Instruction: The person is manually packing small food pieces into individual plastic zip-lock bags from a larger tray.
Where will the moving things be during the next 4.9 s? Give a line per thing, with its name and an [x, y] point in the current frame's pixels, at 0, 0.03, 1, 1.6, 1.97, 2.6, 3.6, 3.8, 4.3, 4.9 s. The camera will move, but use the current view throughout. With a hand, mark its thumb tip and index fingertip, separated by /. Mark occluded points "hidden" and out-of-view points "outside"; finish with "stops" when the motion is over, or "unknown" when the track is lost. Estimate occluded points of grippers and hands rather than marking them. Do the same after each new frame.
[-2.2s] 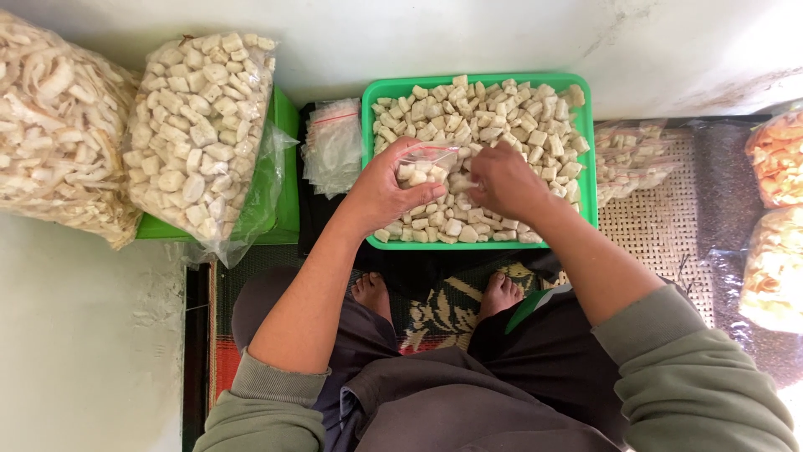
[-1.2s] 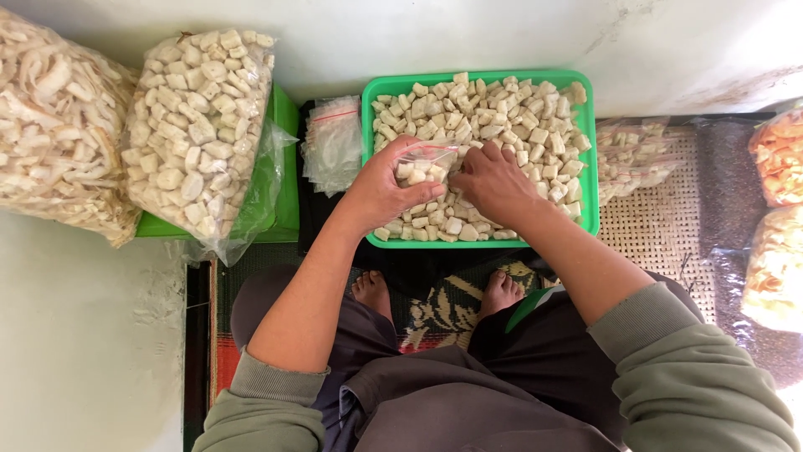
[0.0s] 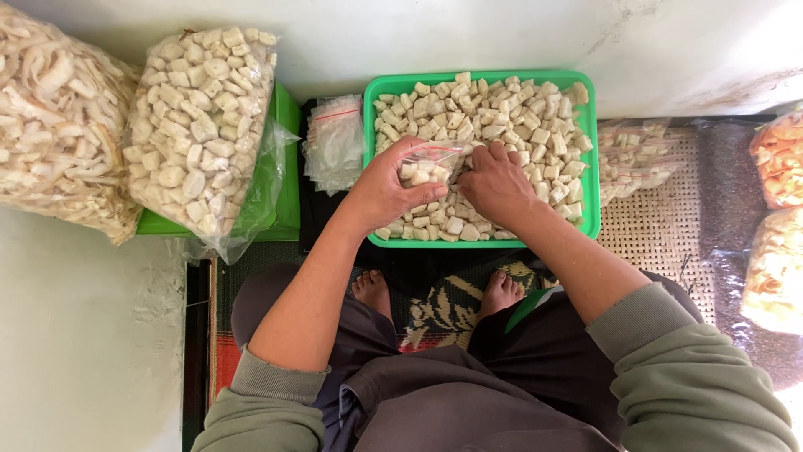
small clear zip-lock bag with food pieces: [428, 167] [428, 167] [427, 168] [428, 170] [437, 180] [453, 201] [453, 209] [453, 207] [452, 200] [453, 196]
left hand: [449, 191]/[438, 155] [449, 192]/[438, 156] [448, 195]/[438, 158] [449, 196]/[438, 161] [452, 206]/[444, 172] [463, 227]/[459, 192] [463, 231]/[467, 194] [463, 231]/[467, 193] [465, 222]/[467, 189] [466, 218]/[467, 192]
right hand: [464, 191]/[467, 189] [464, 191]/[468, 189] [464, 190]/[463, 186] [478, 176]/[476, 171] [503, 163]/[506, 151] [482, 185]/[478, 186] [481, 216]/[467, 209] [475, 221]/[461, 202] [482, 207]/[477, 208] [477, 207]/[477, 206]

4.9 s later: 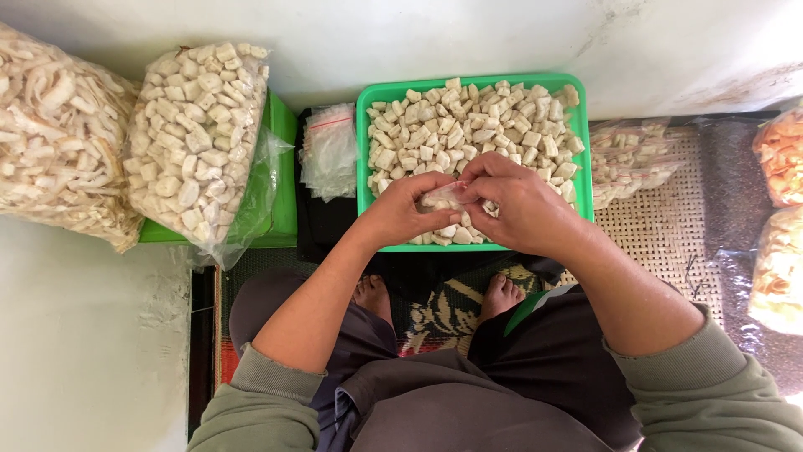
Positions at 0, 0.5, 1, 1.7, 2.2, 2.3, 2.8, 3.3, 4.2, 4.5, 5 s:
small clear zip-lock bag with food pieces: [444, 198] [440, 183] [423, 171] [426, 172] [426, 171] [427, 171] [433, 172] stops
left hand: [458, 220]/[459, 194] [450, 201]/[451, 171] [436, 195]/[433, 160] [438, 196]/[436, 162] [439, 196]/[436, 161] [439, 195]/[436, 161] [439, 197]/[438, 162] [441, 198]/[440, 164] stops
right hand: [468, 209]/[468, 207] [505, 153]/[500, 142] [513, 185]/[507, 183] [486, 191]/[485, 192] [483, 190]/[483, 190] [479, 194]/[481, 189] [509, 176]/[509, 169] [504, 181]/[498, 167] [492, 194]/[490, 209] [489, 197]/[489, 208] [489, 195]/[488, 192]

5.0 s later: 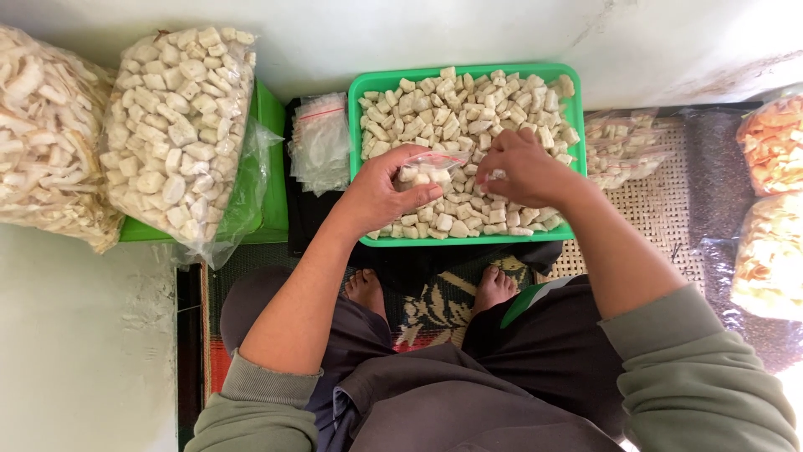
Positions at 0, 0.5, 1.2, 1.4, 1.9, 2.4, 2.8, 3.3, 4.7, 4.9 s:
small clear zip-lock bag with food pieces: [429, 169] [440, 181] [443, 200] [440, 200] [441, 195] [439, 192] [440, 188] [443, 173] [432, 166] [433, 164]
left hand: [438, 193]/[436, 160] [449, 206]/[446, 174] [456, 220]/[457, 188] [456, 222]/[458, 192] [456, 216]/[454, 184] [455, 215]/[457, 179] [456, 211]/[455, 171] [450, 193]/[447, 157] [442, 190]/[437, 157] [440, 188]/[435, 155]
right hand: [484, 186]/[483, 184] [496, 174]/[495, 157] [463, 192]/[460, 190] [461, 190]/[461, 192] [467, 208]/[458, 192] [462, 202]/[457, 192] [467, 185]/[461, 182] [499, 153]/[501, 149] [523, 148]/[517, 131] [518, 156]/[511, 142]

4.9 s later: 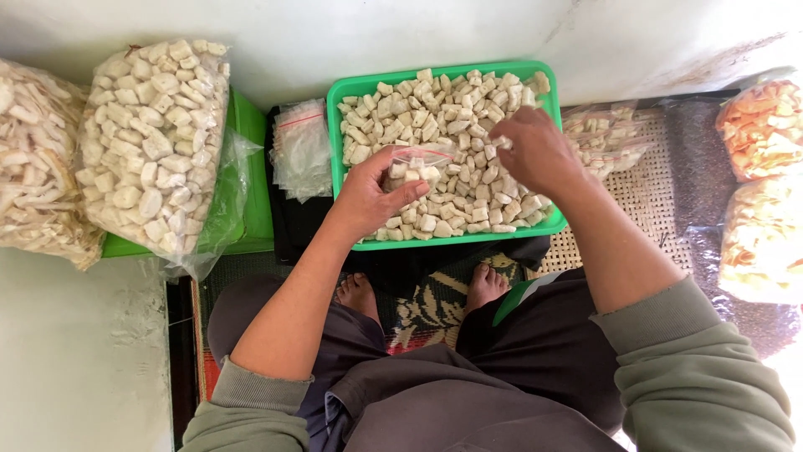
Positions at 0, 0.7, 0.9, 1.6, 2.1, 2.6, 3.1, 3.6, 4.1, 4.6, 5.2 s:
small clear zip-lock bag with food pieces: [417, 167] [412, 162] [410, 162] [407, 164] [408, 163] [409, 165] [408, 165] [418, 169] [427, 184] [426, 192] [425, 193]
small cream-colored food piece: hidden hidden hidden hidden hidden hidden [471, 144] [475, 144] [450, 163] hidden hidden
left hand: [425, 191]/[418, 159] [419, 186]/[411, 154] [417, 186]/[409, 154] [416, 188]/[409, 156] [415, 187]/[407, 156] [415, 188]/[407, 156] [418, 187]/[410, 155] [425, 194]/[417, 161] [435, 205]/[430, 174] [436, 209]/[433, 176] [437, 209]/[435, 179]
right hand: [502, 155]/[495, 141] [458, 158]/[458, 143] [455, 160]/[453, 140] [457, 166]/[457, 155] [453, 161]/[460, 157] [454, 161]/[462, 160] [459, 149]/[466, 150] [481, 137]/[483, 136] [462, 171]/[460, 159] [457, 183]/[452, 177] [455, 202]/[442, 183]

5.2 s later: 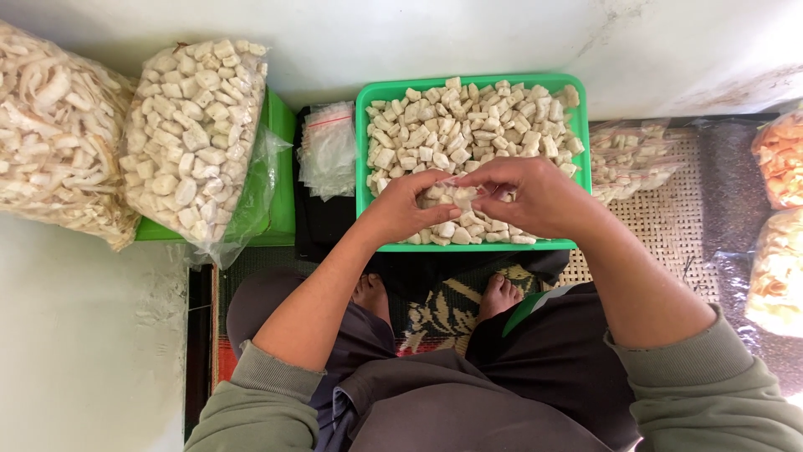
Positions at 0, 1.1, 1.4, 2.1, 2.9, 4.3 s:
small clear zip-lock bag with food pieces: [448, 197] [448, 195] [447, 195] [445, 194] [431, 170] [430, 169]
left hand: [458, 214]/[458, 184] [459, 214]/[459, 184] [459, 217]/[460, 188] [462, 221]/[462, 184] [439, 192]/[433, 156] [438, 191]/[429, 158]
right hand: [477, 208]/[466, 189] [479, 198]/[474, 194] [472, 203]/[471, 200] [470, 203]/[471, 201] [532, 162]/[528, 155] [468, 199]/[467, 197]

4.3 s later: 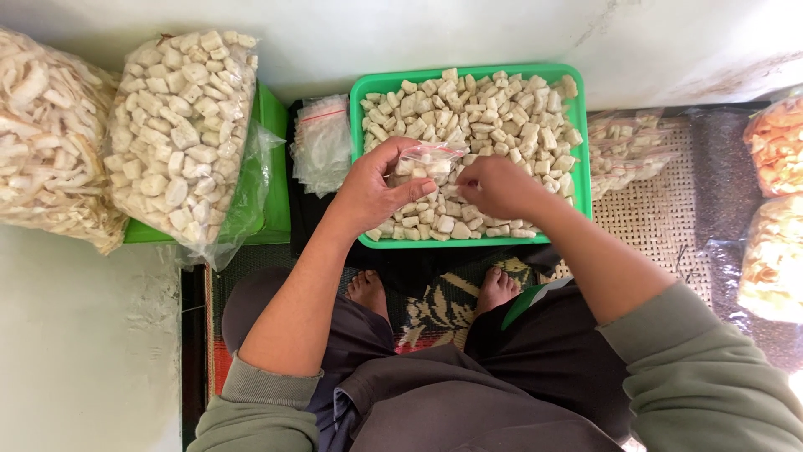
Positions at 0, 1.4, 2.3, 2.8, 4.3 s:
small clear zip-lock bag with food pieces: [425, 163] [442, 200] [440, 209] [443, 214] [442, 196]
left hand: [433, 186]/[424, 152] [453, 224]/[452, 187] [446, 235]/[452, 202] [442, 237]/[450, 208] [452, 219]/[455, 187]
right hand: [464, 193]/[463, 191] [471, 195]/[466, 193] [455, 200]/[458, 201] [454, 208]/[455, 210] [468, 203]/[466, 200]

